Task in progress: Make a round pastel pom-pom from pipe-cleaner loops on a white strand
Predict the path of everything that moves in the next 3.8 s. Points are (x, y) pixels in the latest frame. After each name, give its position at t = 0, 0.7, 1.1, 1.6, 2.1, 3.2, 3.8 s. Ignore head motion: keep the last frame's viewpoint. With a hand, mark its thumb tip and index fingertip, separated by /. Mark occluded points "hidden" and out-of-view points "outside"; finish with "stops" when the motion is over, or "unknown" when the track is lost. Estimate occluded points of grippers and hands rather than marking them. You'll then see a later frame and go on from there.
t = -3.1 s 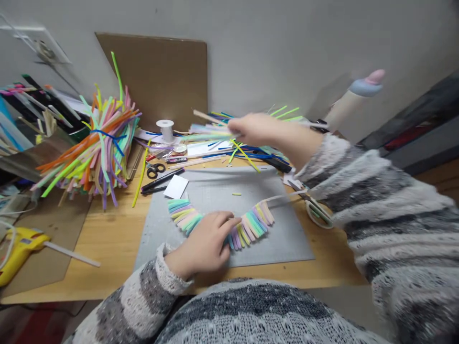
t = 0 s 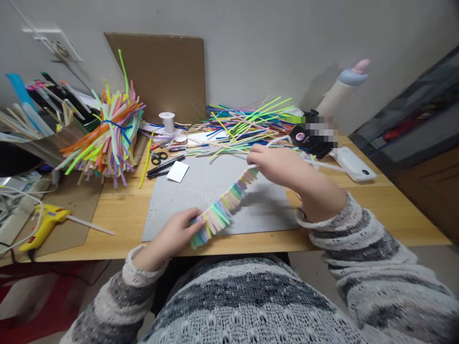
strip of pastel loops on a white strand: (222, 211) (216, 194) (217, 194) (215, 197) (213, 195) stops
single white pipe cleaner: hidden (364, 206) (276, 205) (263, 208) (312, 232) (334, 223) hidden
left hand: (207, 220)/(205, 224) (241, 220)/(242, 211) (223, 222)/(229, 198) (168, 225)/(169, 206) (152, 199)/(156, 182) (268, 206)/(269, 194) (264, 203)/(262, 194)
right hand: (254, 163)/(250, 164) (287, 177)/(291, 179) (282, 206)/(276, 208) (263, 210)/(260, 210) (263, 212)/(260, 212) (277, 202)/(275, 205) (271, 202)/(267, 203)

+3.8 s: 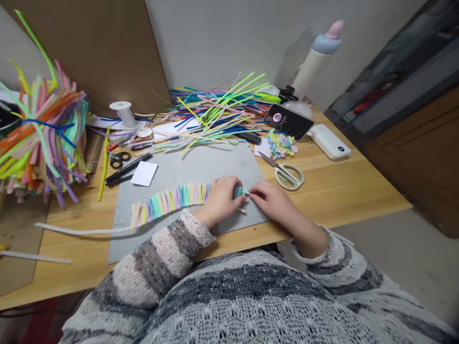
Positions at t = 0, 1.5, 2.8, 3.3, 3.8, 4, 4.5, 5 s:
left hand: (245, 197)/(242, 188) (241, 194)/(243, 187) (232, 190)/(228, 189) (229, 189)/(227, 190) (231, 191)/(229, 191) (230, 190)/(228, 191) (226, 194)/(222, 188) (226, 190)/(225, 190)
right hand: (252, 195)/(248, 197) (247, 193)/(245, 194) (248, 194)/(246, 194) (248, 194)/(246, 195) (244, 193)/(247, 194) (242, 193)/(244, 192) (240, 188)/(242, 187) (241, 190)/(240, 191)

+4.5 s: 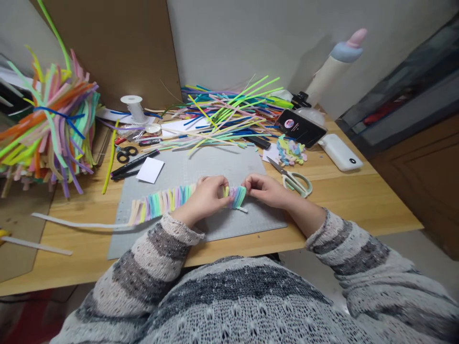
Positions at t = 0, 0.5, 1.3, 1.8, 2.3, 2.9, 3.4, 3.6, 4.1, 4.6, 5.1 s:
single white pipe cleaner: hidden hidden (307, 205) (306, 204) (309, 204) (303, 201) (301, 201) (299, 201) (295, 200) (297, 201) (306, 204)
left hand: (232, 197)/(228, 191) (232, 193)/(231, 193) (234, 191)/(228, 191) (234, 191)/(227, 191) (233, 191)/(229, 193) (232, 194)/(229, 189) (224, 192)/(227, 190) stops
right hand: (246, 193)/(249, 191) (247, 194)/(246, 196) (249, 193)/(246, 195) (249, 194)/(246, 195) (244, 193)/(241, 191) (245, 193)/(243, 196) (246, 194)/(245, 197) (245, 193)/(243, 196) (243, 193)/(240, 195) (241, 193)/(238, 195) (244, 194)/(244, 196)

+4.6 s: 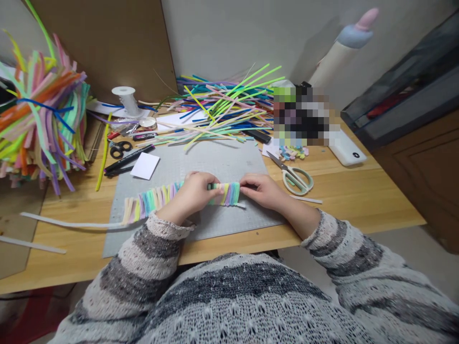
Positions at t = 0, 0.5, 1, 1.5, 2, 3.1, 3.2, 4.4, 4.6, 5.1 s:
strip of pastel loops on a white strand: (177, 191) (178, 191) (177, 191) (173, 193) (165, 193) (163, 194) (163, 193) (169, 191) stops
single white pipe cleaner: (298, 198) (307, 200) hidden hidden hidden hidden hidden (281, 196) stops
left hand: (222, 190)/(220, 190) (223, 190)/(221, 189) (222, 190)/(219, 184) (215, 190)/(213, 190) (212, 190)/(210, 188) (212, 190)/(210, 191) (211, 190)/(210, 192) (213, 183)/(211, 185) (213, 188)/(214, 180) (212, 191)/(211, 185)
right hand: (239, 189)/(237, 191) (242, 190)/(243, 192) (241, 189)/(240, 192) (240, 190)/(239, 193) (240, 190)/(238, 193) (239, 192)/(238, 194) (239, 192)/(238, 194) (216, 184)/(215, 185) (219, 186)/(215, 186) (217, 187)/(217, 190)

